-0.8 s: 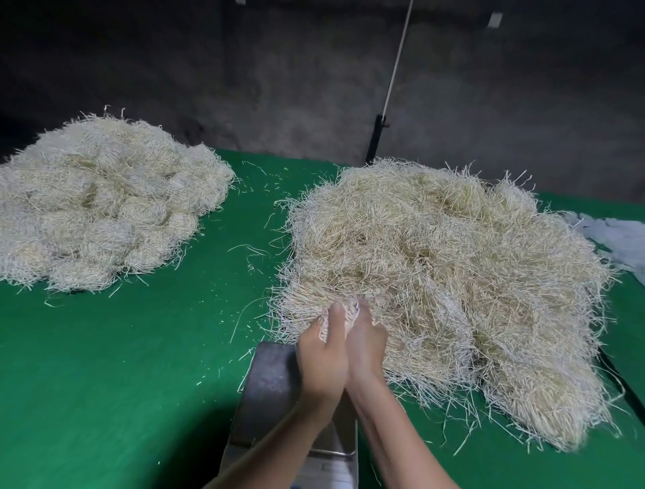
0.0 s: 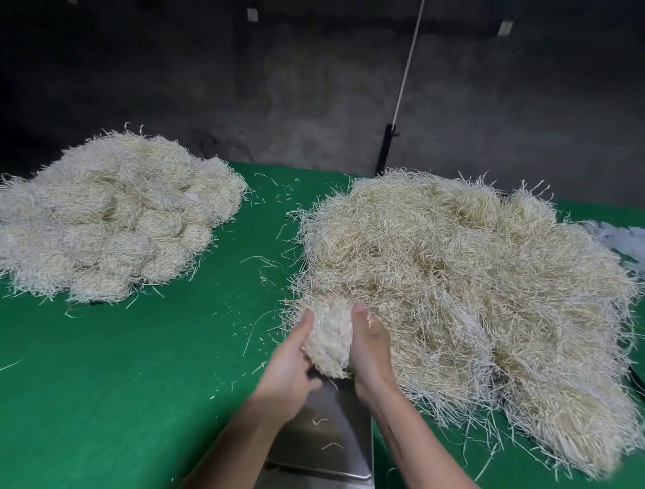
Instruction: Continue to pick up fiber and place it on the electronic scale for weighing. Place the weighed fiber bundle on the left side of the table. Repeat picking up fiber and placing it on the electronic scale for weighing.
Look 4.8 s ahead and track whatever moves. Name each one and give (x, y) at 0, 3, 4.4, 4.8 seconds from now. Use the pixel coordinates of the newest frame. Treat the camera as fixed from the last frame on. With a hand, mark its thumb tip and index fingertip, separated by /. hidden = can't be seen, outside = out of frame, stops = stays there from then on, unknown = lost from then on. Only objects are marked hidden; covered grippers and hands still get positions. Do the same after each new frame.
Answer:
pale straw-like fiber bundle: hidden hidden (471, 196) (469, 149)
left hand: (319, 313)/(323, 319) (266, 279)/(263, 262) (421, 150)/(432, 150) (463, 60)/(465, 62)
right hand: (351, 302)/(349, 305) (402, 248)/(408, 236) (539, 243)/(540, 235) (485, 244)/(523, 178)

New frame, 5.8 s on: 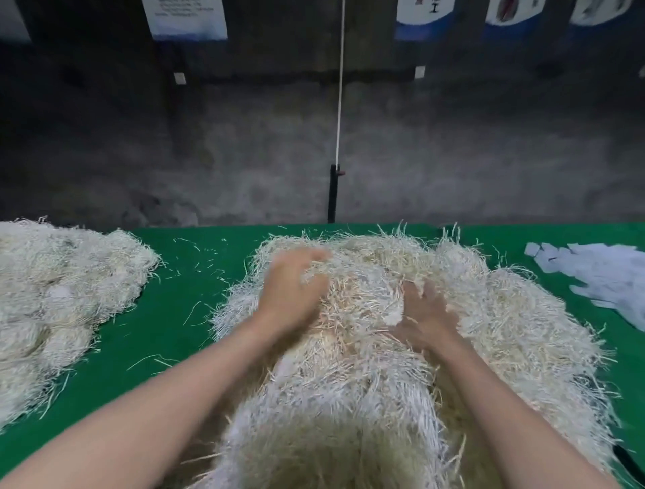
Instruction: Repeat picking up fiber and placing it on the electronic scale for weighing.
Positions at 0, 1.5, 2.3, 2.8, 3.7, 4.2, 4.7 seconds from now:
pale straw-like fiber bundle: (358, 297) (373, 295) (389, 252) (352, 224) (335, 206) (330, 291) (330, 199)
left hand: (331, 275)/(334, 249) (355, 325)/(328, 329) (315, 263)/(315, 266) (390, 284)/(363, 238) (352, 194)/(364, 196) (274, 307)/(311, 258) (321, 231)/(319, 197)
right hand: (371, 329)/(406, 268) (413, 324)/(426, 260) (426, 232)/(428, 199) (348, 239)/(353, 210) (282, 329)/(323, 279) (378, 311)/(374, 290) (269, 362)/(272, 340)

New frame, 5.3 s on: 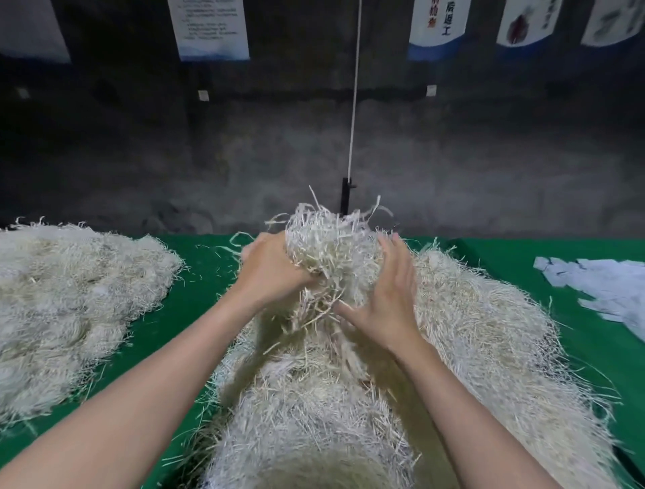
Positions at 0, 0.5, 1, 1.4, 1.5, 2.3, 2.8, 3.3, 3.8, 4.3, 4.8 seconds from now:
pale straw-like fiber bundle: (331, 250) (298, 264) (230, 254) (155, 198) (92, 225) outside outside outside outside stops
left hand: (321, 284)/(310, 263) (276, 267)/(277, 269) (219, 245)/(219, 256) unknown
right hand: (332, 296)/(352, 251) (339, 356)/(330, 321) (345, 327)/(348, 290) (244, 235)/(227, 222) (231, 223)/(227, 200) outside/(227, 439) outside outside outside outside outside

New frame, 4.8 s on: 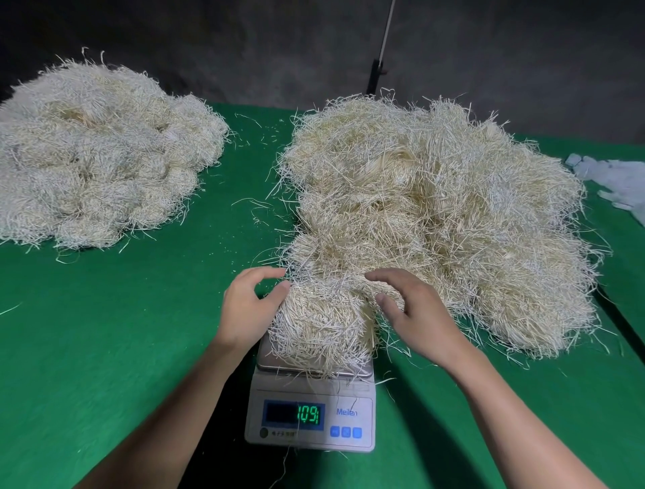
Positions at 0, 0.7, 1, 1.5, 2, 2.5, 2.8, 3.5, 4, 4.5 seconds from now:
pale straw-like fiber bundle: (321, 326) (322, 322) (312, 320) (325, 225) (355, 181) (376, 208) (349, 209) (345, 210) (374, 215) (355, 208)
left hand: (285, 280)/(289, 268) (329, 360)/(299, 267) (325, 328)/(281, 263) (321, 176)/(337, 188) (352, 170)/(366, 179) (366, 191)/(332, 180) (311, 171)/(332, 193) (334, 196)/(344, 194) (356, 183)/(359, 202) (331, 171)/(347, 193)
right hand: (375, 292)/(362, 272) (323, 348)/(331, 258) (329, 339)/(323, 289) (318, 263)/(323, 191) (339, 171)/(336, 145) (408, 169)/(403, 190) (366, 198)/(366, 206) (335, 198)/(347, 172) (394, 179)/(390, 197) (359, 194)/(353, 228)

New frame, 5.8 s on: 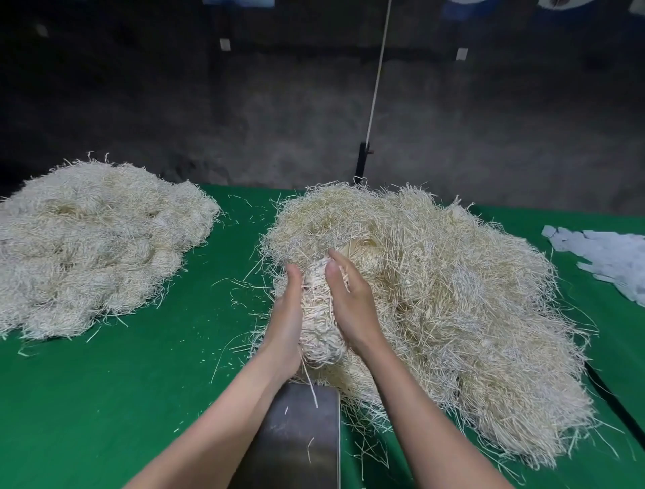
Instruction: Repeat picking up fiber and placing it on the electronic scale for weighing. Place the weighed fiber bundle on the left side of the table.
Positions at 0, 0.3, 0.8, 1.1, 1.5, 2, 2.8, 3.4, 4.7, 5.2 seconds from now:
pale straw-like fiber bundle: (319, 313) (319, 321) (318, 329) (348, 303) (337, 323) (320, 325) (316, 319) (307, 335) (218, 319) (161, 324)
left hand: (304, 264)/(309, 274) (305, 275)/(312, 290) (324, 263)/(323, 279) (334, 274)/(328, 285) (318, 280)/(328, 302) (324, 271)/(307, 274) (282, 281)/(298, 301) (321, 271)/(315, 273) (204, 335)/(189, 309) unknown
right hand: (324, 261)/(328, 239) (334, 280)/(323, 298) (340, 274)/(342, 253) (377, 269)/(374, 272) (357, 284)/(346, 312) (343, 273)/(346, 259) (312, 306)/(320, 286) (314, 301)/(304, 292) (213, 309)/(248, 278) unknown

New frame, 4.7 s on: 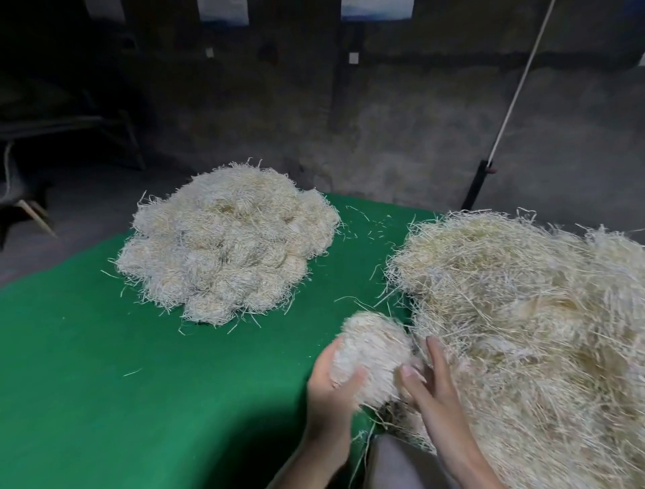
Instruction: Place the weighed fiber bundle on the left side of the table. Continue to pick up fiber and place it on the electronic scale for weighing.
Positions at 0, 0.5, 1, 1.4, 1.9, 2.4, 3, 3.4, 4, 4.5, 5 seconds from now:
pale straw-like fiber bundle: (371, 358) (302, 341) (255, 329) (226, 321) stops
pale straw-like fiber bundle: hidden hidden hidden hidden hidden outside (582, 316) (571, 247) (555, 281) (633, 246) (632, 258)

